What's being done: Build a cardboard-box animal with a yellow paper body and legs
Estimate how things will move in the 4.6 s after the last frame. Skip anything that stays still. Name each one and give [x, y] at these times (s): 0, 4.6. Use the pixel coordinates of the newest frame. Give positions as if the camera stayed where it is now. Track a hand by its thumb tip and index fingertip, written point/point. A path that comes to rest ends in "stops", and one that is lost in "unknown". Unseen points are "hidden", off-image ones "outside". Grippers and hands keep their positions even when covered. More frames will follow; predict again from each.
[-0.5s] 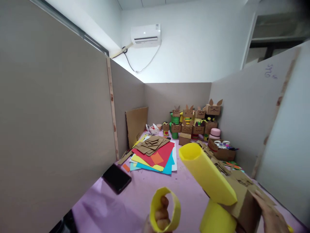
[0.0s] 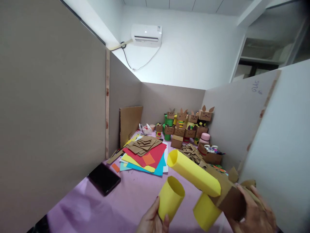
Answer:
cardboard-box animal with yellow paper body: [214, 189] [204, 194]
right hand: [229, 204]/[240, 185] [220, 218]/[226, 193]

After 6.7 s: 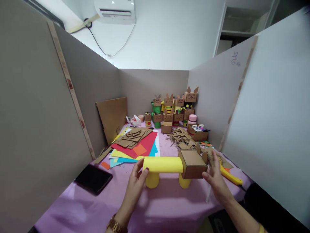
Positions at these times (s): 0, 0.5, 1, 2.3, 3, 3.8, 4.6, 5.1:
cardboard-box animal with yellow paper body: [178, 166] [182, 166] [183, 169] [183, 171] [182, 175] [179, 176] [181, 174] [181, 174]
short yellow paper tube leg: [152, 179] [151, 176] [149, 179] [152, 184] [152, 189] [151, 192] [154, 190] [155, 191]
left hand: [149, 167]/[145, 159] [144, 182]/[140, 181] [148, 180]/[146, 175] [146, 180]/[148, 177] [148, 187]/[145, 182] [150, 175]/[151, 168] [150, 187]/[150, 175] [148, 188]/[152, 179]
right hand: [202, 172]/[213, 151] [198, 169]/[199, 156] [200, 172]/[201, 158] [200, 175]/[203, 159] [198, 182]/[201, 162] [204, 174]/[200, 159] [208, 171]/[203, 159] [208, 172]/[202, 159]

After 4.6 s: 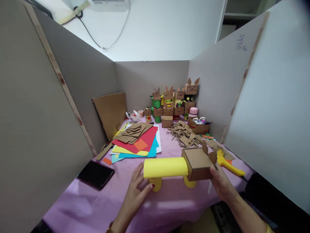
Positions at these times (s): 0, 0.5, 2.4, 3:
left hand: [151, 181]/[151, 169] [149, 182]/[153, 173] [156, 184]/[158, 177] [154, 175]/[155, 169]
right hand: [210, 164]/[204, 151] [209, 165]/[203, 152] [205, 165]/[203, 153] [197, 167]/[194, 150]

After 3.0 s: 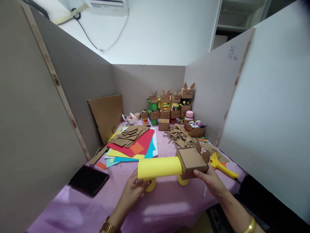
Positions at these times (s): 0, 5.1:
cardboard-box animal with yellow paper body: [176, 166] [162, 171]
short yellow paper tube leg: [150, 185] [134, 185]
right hand: [194, 171]/[191, 154] [179, 176]/[189, 151]

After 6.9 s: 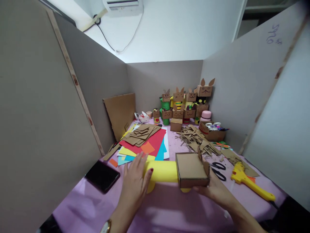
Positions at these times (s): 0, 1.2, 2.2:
cardboard-box animal with yellow paper body: [174, 172] [191, 172] [194, 172]
short yellow paper tube leg: [151, 187] [160, 190] [158, 191]
left hand: [149, 168]/[147, 156] [157, 190]/[159, 181] [153, 186]/[157, 181]
right hand: [193, 184]/[197, 153] [210, 183]/[203, 170] [212, 182]/[206, 171]

